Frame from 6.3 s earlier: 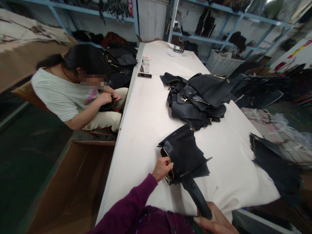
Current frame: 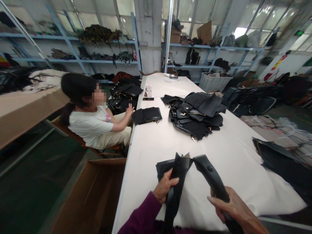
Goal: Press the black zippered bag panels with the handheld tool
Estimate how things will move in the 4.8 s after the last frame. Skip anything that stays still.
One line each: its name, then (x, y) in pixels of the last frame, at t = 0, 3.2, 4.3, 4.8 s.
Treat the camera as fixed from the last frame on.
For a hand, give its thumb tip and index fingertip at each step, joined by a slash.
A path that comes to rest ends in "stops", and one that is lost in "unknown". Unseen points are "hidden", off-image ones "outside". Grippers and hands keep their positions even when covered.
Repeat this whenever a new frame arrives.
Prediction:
black handheld tool: (214, 182) (184, 177) (185, 175) (190, 175)
black zippered bag panel: (175, 182) (171, 170) (175, 186) (175, 174)
left hand: (181, 181)/(182, 169) (158, 154)/(155, 162) (157, 168)/(160, 177) (166, 162)/(166, 159)
right hand: (206, 196)/(213, 201) (186, 200)/(190, 199) (183, 193)/(189, 194) unknown

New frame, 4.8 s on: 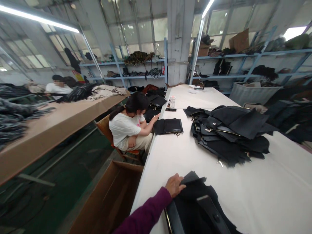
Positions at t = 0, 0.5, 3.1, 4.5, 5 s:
black handheld tool: (220, 226) (227, 229) hidden hidden (199, 207)
black zippered bag panel: (195, 208) (200, 223) (188, 189) (189, 196) (197, 216)
left hand: (185, 188)/(185, 184) (188, 186)/(191, 184) (169, 190)/(171, 197) (166, 170)/(165, 165) (180, 190)/(180, 184)

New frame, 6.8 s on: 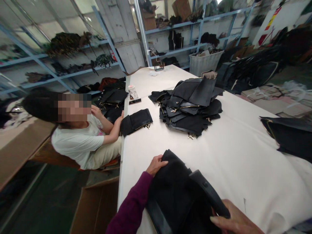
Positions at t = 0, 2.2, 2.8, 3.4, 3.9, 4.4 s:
black handheld tool: (210, 193) hidden hidden hidden (205, 231) (189, 229)
black zippered bag panel: (176, 195) hidden (141, 109) stops
black zippered bag panel: (194, 125) (194, 125) (192, 136) (191, 152) (193, 179) (193, 179)

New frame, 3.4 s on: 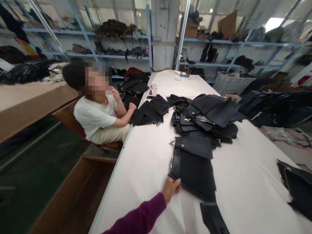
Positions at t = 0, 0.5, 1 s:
black zippered bag panel: (193, 166) (187, 194) (187, 194)
left hand: (183, 179)/(182, 189) (155, 212)/(156, 211) (155, 215)/(157, 219)

